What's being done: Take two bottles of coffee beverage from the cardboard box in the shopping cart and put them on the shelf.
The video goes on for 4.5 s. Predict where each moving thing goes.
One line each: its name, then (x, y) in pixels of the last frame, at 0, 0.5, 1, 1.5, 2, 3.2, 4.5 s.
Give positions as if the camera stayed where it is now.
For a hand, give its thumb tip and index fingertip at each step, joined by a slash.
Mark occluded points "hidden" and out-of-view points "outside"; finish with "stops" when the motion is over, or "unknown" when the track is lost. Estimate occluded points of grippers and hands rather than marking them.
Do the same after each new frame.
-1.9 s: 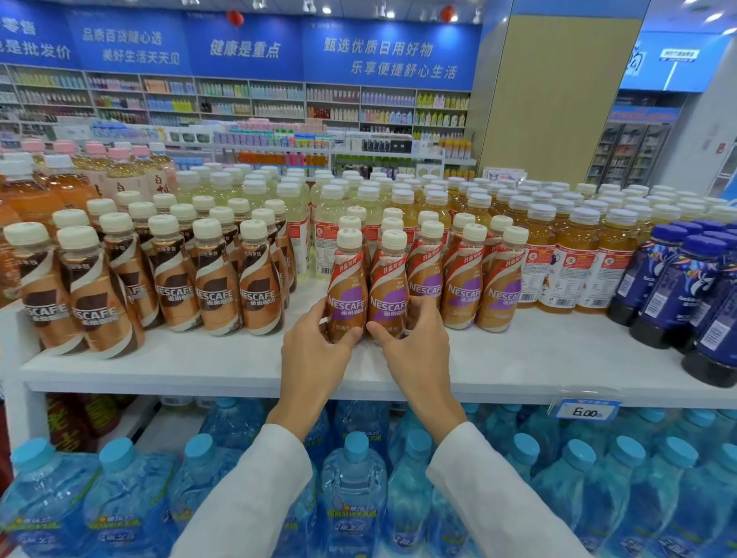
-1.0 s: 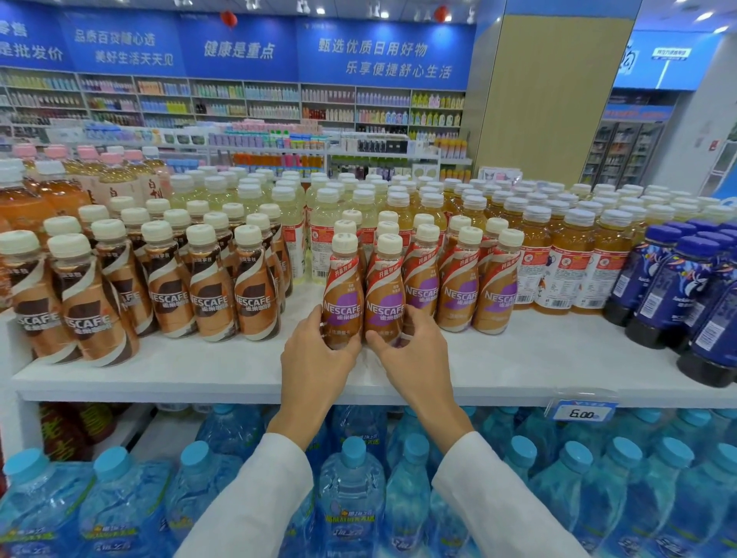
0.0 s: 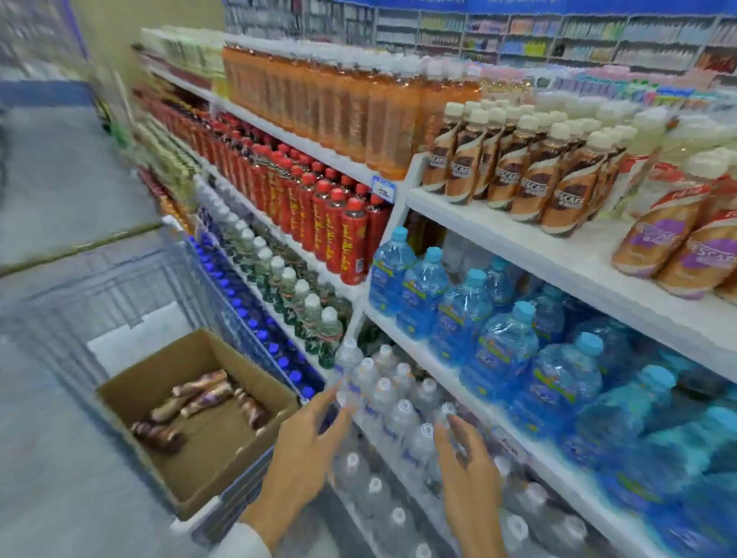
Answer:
purple-label Nescafe coffee bottle: (158, 435) (158, 435) (158, 435) (158, 435) (147, 433) (151, 426) (293, 300)
purple-label Nescafe coffee bottle: (250, 408) (250, 408) (250, 408) (250, 408) (250, 408) (237, 409) (346, 326)
left hand: (345, 405)/(336, 384) (162, 434)/(162, 433) (131, 425)/(132, 432) (164, 394)/(157, 413) (168, 428)/(164, 443) (152, 420)/(148, 431) (287, 317)/(300, 307)
right hand: (428, 429)/(433, 417) (274, 418)/(283, 412) (215, 401)/(224, 401) (223, 394)/(226, 394) (240, 411)/(243, 405) (225, 414)/(241, 401) (317, 327)/(340, 311)

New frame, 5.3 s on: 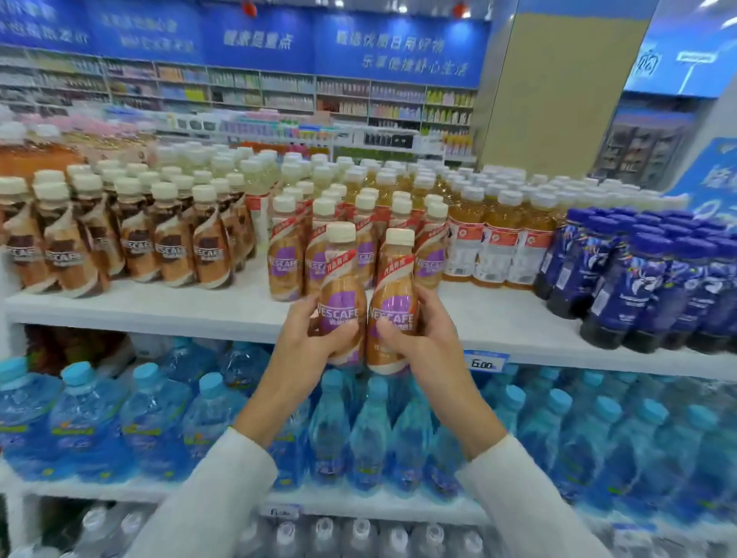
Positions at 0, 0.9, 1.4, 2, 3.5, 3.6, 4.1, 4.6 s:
purple-label Nescafe coffee bottle: (342, 296) (366, 267) (366, 265) (362, 255) (360, 250) (362, 250) (365, 255) hidden
purple-label Nescafe coffee bottle: (393, 303) (406, 271) (406, 270) (400, 259) (397, 255) (397, 255) (401, 260) hidden
left hand: (355, 327)/(348, 299) (376, 309)/(350, 274) (382, 307)/(347, 276) (375, 293)/(348, 279) (373, 290)/(348, 283) (373, 294)/(347, 284) (324, 366)/(307, 345) outside
right hand: (374, 324)/(396, 288) (384, 309)/(413, 277) (390, 307)/(408, 274) (385, 293)/(414, 275) (382, 291)/(411, 273) (383, 294)/(411, 275) (368, 356)/(372, 337) outside

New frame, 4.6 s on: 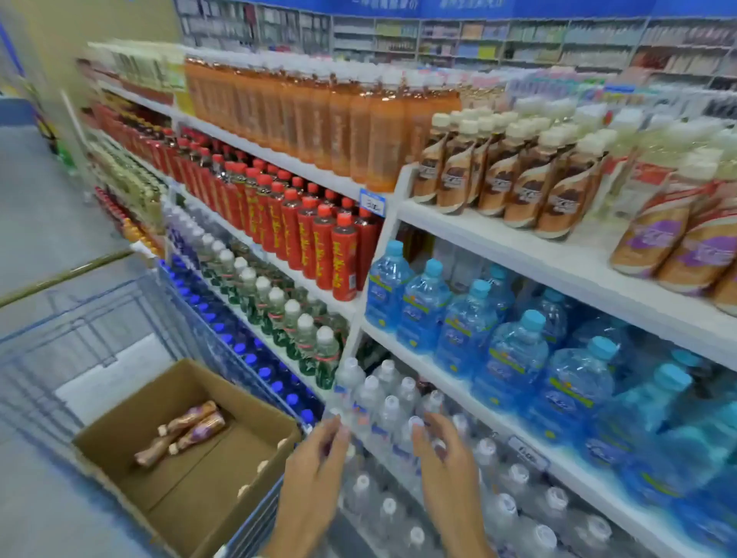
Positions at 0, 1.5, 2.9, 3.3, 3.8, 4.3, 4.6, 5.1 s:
purple-label Nescafe coffee bottle: (244, 492) (244, 492) (165, 442) (165, 455) (141, 422) (156, 359) (259, 370) (520, 371)
purple-label Nescafe coffee bottle: (264, 467) (264, 467) (264, 467) (265, 472) (219, 442) (238, 387) (334, 389) (625, 427)
left hand: (346, 422)/(349, 418) (190, 451)/(194, 457) (176, 453)/(181, 457) (170, 471)/(177, 474) (153, 429)/(159, 440) (173, 368)/(187, 371) (269, 378)/(283, 384) (532, 372)/(532, 373)
right hand: (413, 423)/(417, 411) (239, 426)/(243, 426) (224, 473)/(227, 478) (253, 467)/(269, 476) (199, 450)/(221, 442) (218, 393)/(243, 385) (310, 398)/(324, 391) (597, 427)/(629, 406)

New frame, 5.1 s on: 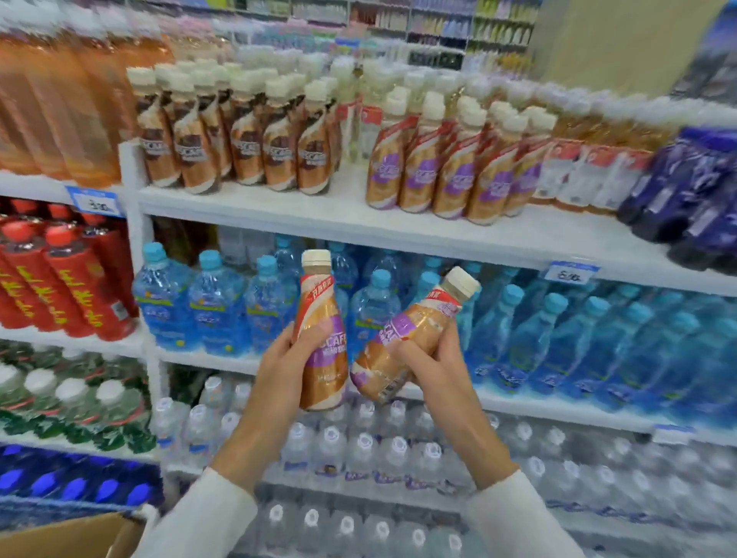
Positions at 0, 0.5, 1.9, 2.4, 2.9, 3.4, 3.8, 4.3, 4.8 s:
purple-label Nescafe coffee bottle: (321, 331) (440, 210) (471, 183) (476, 180) (475, 180) (470, 177) (397, 165) stops
purple-label Nescafe coffee bottle: (412, 336) (502, 233) (513, 189) (515, 188) (520, 183) (525, 184) (543, 183) (537, 178) (537, 177)
left hand: (332, 327)/(337, 325) (457, 207)/(453, 206) (467, 224)/(451, 193) (478, 220)/(454, 187) (478, 220)/(450, 187) (473, 221)/(445, 188) (406, 208)/(372, 178) (401, 210)/(367, 179) (403, 207)/(381, 178)
right hand: (394, 347)/(410, 318) (475, 239)/(499, 204) (502, 227)/(515, 194) (495, 228)/(515, 196) (494, 222)/(523, 190) (498, 223)/(531, 197) (514, 213)/(543, 194) (511, 208)/(539, 189) (509, 208)/(542, 190)

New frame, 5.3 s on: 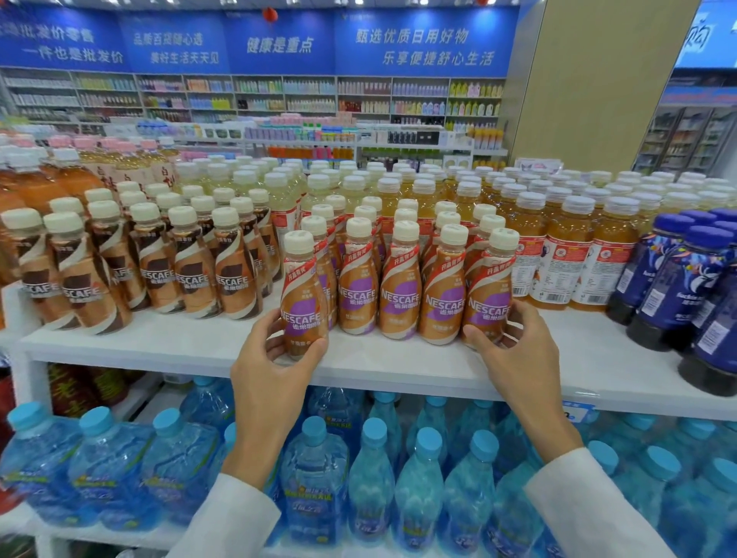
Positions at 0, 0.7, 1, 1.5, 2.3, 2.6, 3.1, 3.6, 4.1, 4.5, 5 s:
left hand: (326, 341)/(289, 307) (308, 386)/(274, 352) (219, 505)/(198, 464) outside outside outside outside outside outside outside outside
right hand: (466, 324)/(504, 297) (471, 356)/(502, 324) (373, 449)/(391, 401) outside outside outside outside outside outside outside outside

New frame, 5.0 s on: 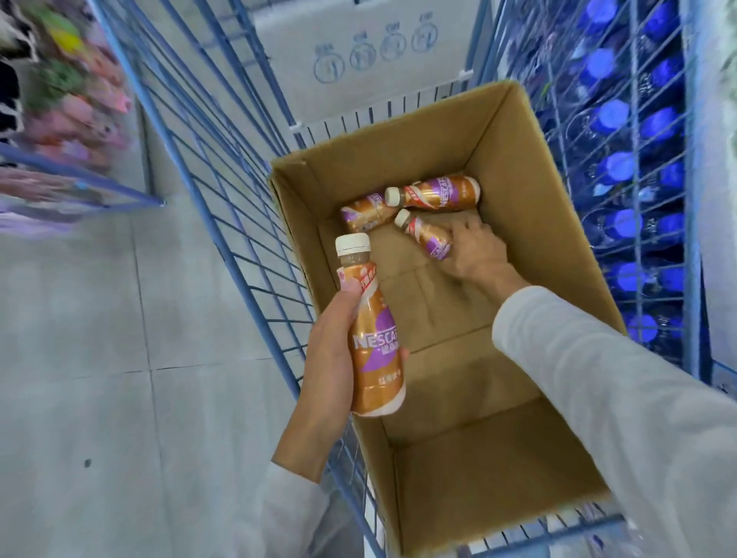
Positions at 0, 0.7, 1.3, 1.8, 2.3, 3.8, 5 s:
purple-label Nescafe coffee bottle: (371, 327) outside hidden hidden hidden hidden hidden
purple-label Nescafe coffee bottle: (427, 236) outside hidden hidden hidden hidden hidden
left hand: (363, 291)/(380, 308) outside/(633, 421) unknown
right hand: (438, 260)/(452, 229) (714, 551)/(693, 445) unknown

